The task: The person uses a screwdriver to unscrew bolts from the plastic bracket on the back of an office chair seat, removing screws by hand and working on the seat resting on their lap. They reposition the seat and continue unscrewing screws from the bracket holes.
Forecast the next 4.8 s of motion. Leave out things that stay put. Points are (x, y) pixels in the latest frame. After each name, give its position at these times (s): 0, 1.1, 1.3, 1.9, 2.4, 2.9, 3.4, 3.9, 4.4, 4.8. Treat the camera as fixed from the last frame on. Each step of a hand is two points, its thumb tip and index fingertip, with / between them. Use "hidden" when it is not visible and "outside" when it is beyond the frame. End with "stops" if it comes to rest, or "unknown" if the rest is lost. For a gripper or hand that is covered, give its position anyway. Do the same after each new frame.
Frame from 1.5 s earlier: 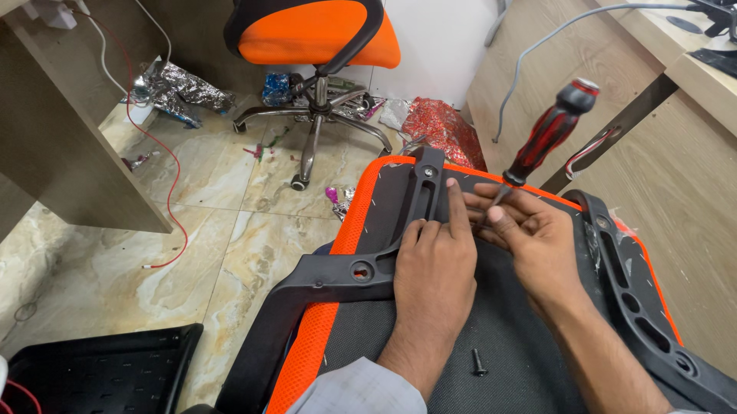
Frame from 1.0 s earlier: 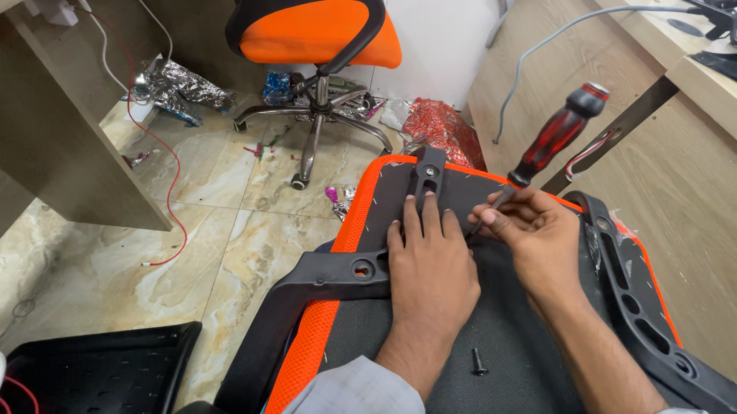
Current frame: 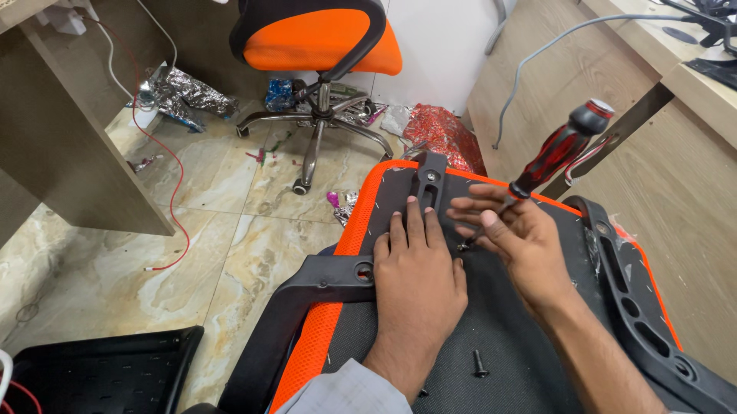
red and black screwdriver: (537, 174) (533, 170) (533, 171) (526, 168) (525, 169) (531, 169) (522, 164) (520, 167) (532, 172) (534, 172)
left hand: (456, 262)/(423, 209) (460, 272)/(450, 239) (458, 267)/(448, 238) (459, 271)/(450, 239) (463, 268)/(450, 239) (458, 268)/(450, 239) (458, 270)/(450, 240) (460, 269)/(452, 238) (464, 273)/(453, 241) (466, 271)/(454, 245)
right hand: (485, 215)/(475, 195) (492, 215)/(486, 201) (488, 216)/(485, 205) (491, 212)/(480, 199) (482, 216)/(476, 203) (487, 218)/(491, 205) (486, 219)/(476, 204) (477, 219)/(481, 211) (481, 219)/(482, 207) (486, 217)/(484, 203)

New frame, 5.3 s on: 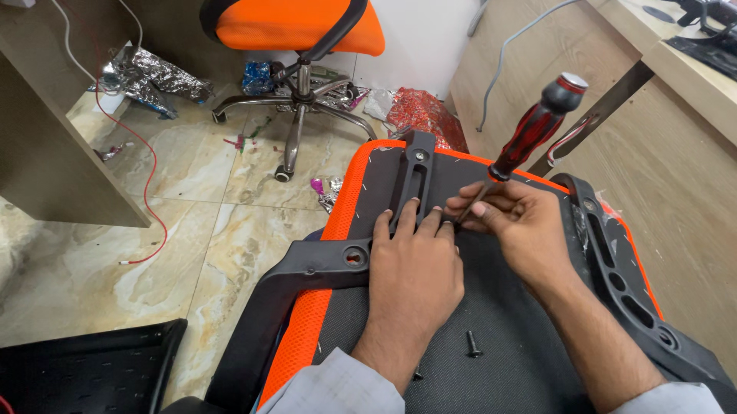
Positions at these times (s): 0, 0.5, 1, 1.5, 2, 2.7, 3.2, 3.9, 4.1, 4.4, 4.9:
red and black screwdriver: (517, 151) (510, 145) (523, 149) (525, 154) (531, 156) (518, 157) (519, 155) (514, 154) (521, 156) (570, 174) (551, 244)
orange-edged chair seat with black underside: (488, 308) (488, 308) (488, 308) (488, 308) (488, 308) (488, 308) (488, 308) (488, 308) (488, 308) (488, 308) (519, 336)
left hand: (453, 250)/(443, 224) (453, 253)/(443, 226) (453, 252)/(445, 224) (450, 251)/(442, 223) (448, 252)/(442, 223) (447, 252)/(442, 224) (446, 250)/(443, 224) (445, 250)/(442, 224) (448, 252)/(442, 224) (440, 240)/(432, 187) (429, 259)/(379, 226)
right hand: (477, 205)/(467, 192) (474, 200)/(474, 189) (478, 197)/(473, 189) (475, 201)/(469, 195) (471, 198)/(473, 178) (499, 175)/(501, 145) (491, 172)/(508, 152) (485, 179)/(492, 159) (488, 180)/(487, 164) (536, 207)/(532, 191) (572, 286)/(567, 261)

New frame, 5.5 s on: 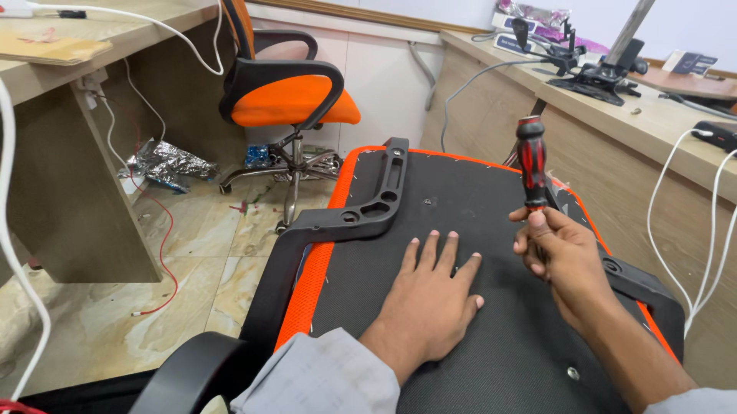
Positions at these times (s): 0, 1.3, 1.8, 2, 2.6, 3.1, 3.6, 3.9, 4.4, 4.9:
red and black screwdriver: (534, 193) (492, 207) (457, 212) (447, 220) stops
orange-edged chair seat with black underside: (472, 283) (498, 282) stops
left hand: (477, 301)/(471, 252) (502, 222)/(490, 225) (514, 247)/(513, 230) (509, 251)/(501, 245) (501, 284)/(495, 258) unknown
right hand: (535, 210)/(513, 220) (506, 233)/(505, 230) (528, 226)/(525, 213) (504, 238)/(504, 225) (611, 252)/(626, 241) (624, 268)/(630, 262) (630, 273)/(637, 266) (641, 264)/(648, 263) (655, 275)/(643, 266) (653, 273)/(644, 268)

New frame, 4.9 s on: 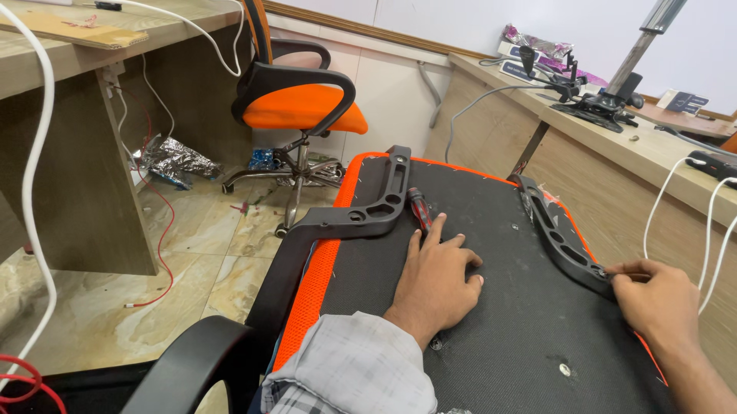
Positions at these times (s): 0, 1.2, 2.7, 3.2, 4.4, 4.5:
red and black screwdriver: (430, 230) (440, 239) (536, 241) stops
long black bolt: hidden hidden hidden (546, 265) (492, 266) (492, 264)
left hand: (479, 282)/(476, 268) (435, 244)/(434, 224) (390, 232)/(371, 214) (390, 231)/(366, 214) (371, 215)/(371, 218) (369, 216)/(365, 221)
right hand: (625, 281)/(617, 276) (448, 285)/(447, 263) (550, 275)/(550, 261) (555, 273)/(548, 262) (489, 271)/(490, 254) (492, 271)/(491, 257)

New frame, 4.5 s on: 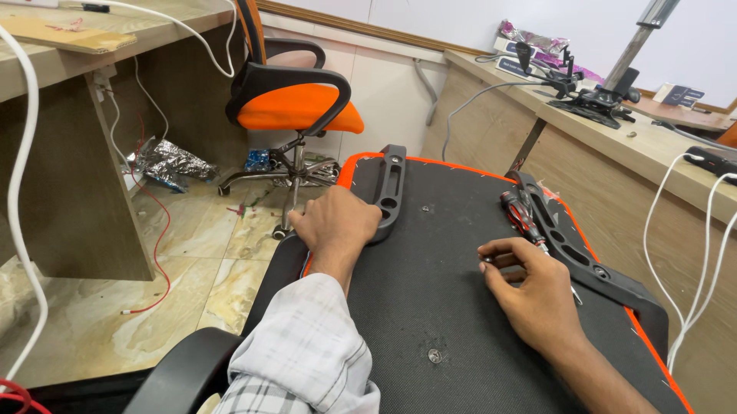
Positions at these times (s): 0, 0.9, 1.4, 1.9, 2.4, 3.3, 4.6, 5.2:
long black bolt: (486, 261) (479, 262) (481, 259) (493, 261) (493, 259) (367, 213) (389, 205) (372, 214)
left hand: (362, 215)/(358, 220) (360, 211)/(360, 215) (355, 245)/(353, 218) (334, 237)/(321, 225) (351, 230)/(340, 219) (371, 238)/(349, 204) (368, 242)/(334, 205) (360, 236)/(330, 203)
right hand: (486, 267)/(484, 254) (478, 271)/(478, 257) (481, 269)/(481, 257) (493, 268)/(492, 243) (491, 265)/(488, 253) (370, 219)/(376, 207) (393, 210)/(396, 194) (378, 217)/(384, 208)

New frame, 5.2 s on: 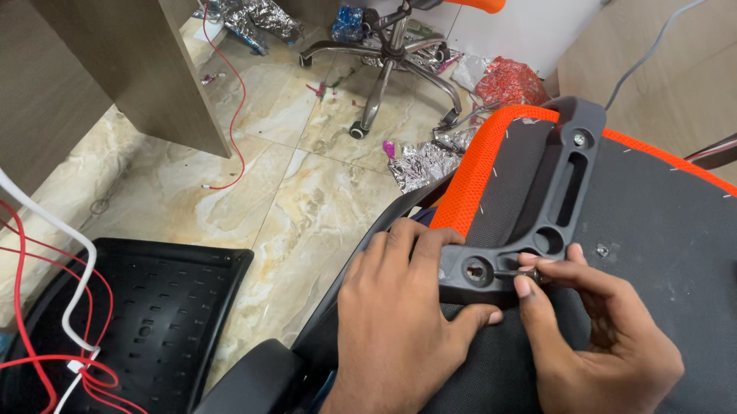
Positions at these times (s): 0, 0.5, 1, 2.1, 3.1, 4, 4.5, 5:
long black bolt: (518, 273) (507, 279) (487, 281) (484, 273) (471, 275) (464, 273) stops
black plastic armrest with bracket: (453, 270) (443, 277) (440, 279) (438, 266) stops
left hand: (493, 316)/(450, 243) (476, 316)/(442, 243) (480, 310)/(437, 247) (477, 322)/(409, 227) (479, 309)/(417, 243) (471, 301)/(417, 245) (475, 307)/(418, 245) (477, 302)/(423, 237)
right hand: (530, 280)/(547, 270) (521, 287)/(537, 268) (498, 286)/(513, 270) (493, 282)/(515, 269) (482, 281)/(492, 274) (471, 282)/(485, 274) (467, 273)/(491, 264) (474, 277)/(467, 261)

